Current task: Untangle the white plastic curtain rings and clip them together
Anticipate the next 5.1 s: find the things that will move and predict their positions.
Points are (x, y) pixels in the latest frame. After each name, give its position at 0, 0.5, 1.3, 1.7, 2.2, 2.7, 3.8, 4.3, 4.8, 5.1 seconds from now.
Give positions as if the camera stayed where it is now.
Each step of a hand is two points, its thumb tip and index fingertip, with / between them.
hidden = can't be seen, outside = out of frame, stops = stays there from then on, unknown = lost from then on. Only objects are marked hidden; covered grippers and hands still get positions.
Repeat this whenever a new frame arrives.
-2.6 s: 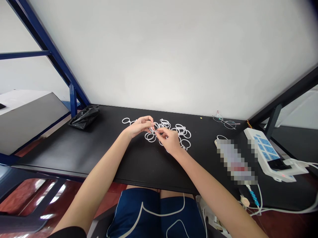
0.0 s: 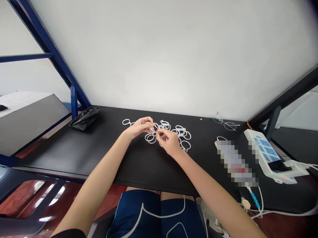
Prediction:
left hand: (154, 124)/(152, 123) (154, 124)/(152, 124) (154, 124)/(153, 123) (154, 124)/(154, 123) (154, 124)/(154, 123) (154, 124)/(154, 122) (154, 124)/(154, 123) (154, 124)/(154, 123) (155, 122)/(154, 123) (154, 116)/(153, 119)
right hand: (158, 134)/(156, 134) (158, 134)/(156, 134) (158, 133)/(156, 134) (158, 132)/(160, 132) (158, 132)/(159, 132) (157, 133)/(158, 133) (157, 133)/(157, 133) (157, 134)/(157, 133) (157, 133)/(157, 133) (160, 129)/(161, 129)

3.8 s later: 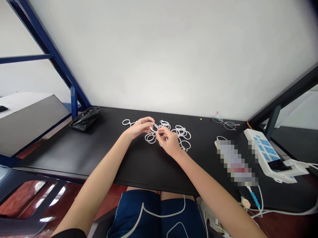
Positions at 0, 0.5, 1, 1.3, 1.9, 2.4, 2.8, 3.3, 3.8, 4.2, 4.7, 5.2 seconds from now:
left hand: (154, 124)/(154, 123) (154, 124)/(154, 123) (155, 123)/(154, 123) (154, 117)/(153, 119) (163, 129)/(163, 129) (151, 117)/(155, 129) (153, 116)/(155, 132) (153, 116)/(155, 132) (162, 124)/(158, 134) (160, 123)/(157, 135) (161, 123)/(156, 134) (158, 125)/(151, 126)
right hand: (157, 133)/(157, 133) (157, 134)/(157, 133) (157, 133)/(157, 133) (159, 129)/(160, 129) (161, 127)/(161, 130) (154, 133)/(152, 135) (153, 136)/(155, 144) (155, 135)/(158, 142) (159, 131)/(162, 138) (160, 130)/(163, 138) (161, 130)/(163, 138) (159, 132)/(163, 139)

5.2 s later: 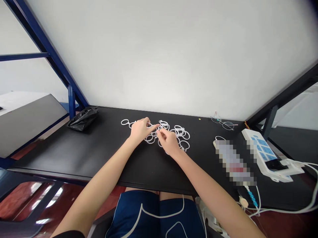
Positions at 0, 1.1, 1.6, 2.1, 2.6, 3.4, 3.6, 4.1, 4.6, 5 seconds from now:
white plastic curtain ring: (149, 125) hidden hidden hidden (126, 130) stops
left hand: (157, 125)/(150, 126) (137, 126)/(139, 122) (138, 123)/(137, 120) (135, 122)/(137, 121) (141, 122)/(142, 120) (152, 134)/(159, 129) (152, 133)/(158, 130) (153, 132)/(156, 128) (152, 128)/(155, 129) (152, 129)/(154, 131)
right hand: (158, 132)/(161, 139) (158, 132)/(161, 140) (157, 132)/(161, 140) (157, 133)/(160, 140) (157, 132)/(160, 140) (158, 131)/(160, 139) (158, 131)/(160, 139) (163, 128)/(163, 135) (159, 134)/(156, 132) (157, 135)/(155, 132)

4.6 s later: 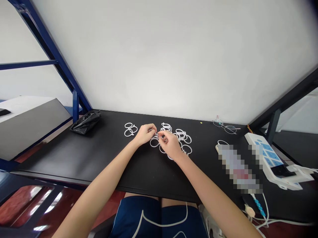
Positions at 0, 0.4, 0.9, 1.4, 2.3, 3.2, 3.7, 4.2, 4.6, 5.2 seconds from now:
left hand: (153, 131)/(156, 133) (153, 132)/(155, 135) (153, 131)/(155, 136) (159, 128)/(159, 130) (152, 123)/(156, 133) (149, 118)/(156, 134) (151, 119)/(157, 135) (152, 119)/(157, 135) (153, 120)/(157, 135) (155, 122)/(157, 136)
right hand: (160, 137)/(157, 135) (158, 138)/(156, 136) (157, 138)/(155, 140) (159, 134)/(158, 135) (155, 137)/(155, 137) (155, 138)/(159, 147) (156, 139)/(160, 147) (155, 140)/(156, 145) stops

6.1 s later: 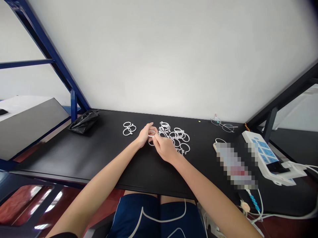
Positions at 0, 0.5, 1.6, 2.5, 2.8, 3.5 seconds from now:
white plastic curtain ring: (152, 133) (153, 132) (156, 134) (131, 130) (130, 130) (124, 132)
left hand: (153, 123)/(156, 135) (156, 123)/(158, 133) (162, 128)/(156, 138) (132, 122)/(138, 122) (131, 124)/(137, 122) (153, 121)/(153, 124)
right hand: (154, 138)/(155, 144) (157, 135)/(160, 142) (162, 132)/(162, 140) (161, 133)/(158, 138) stops

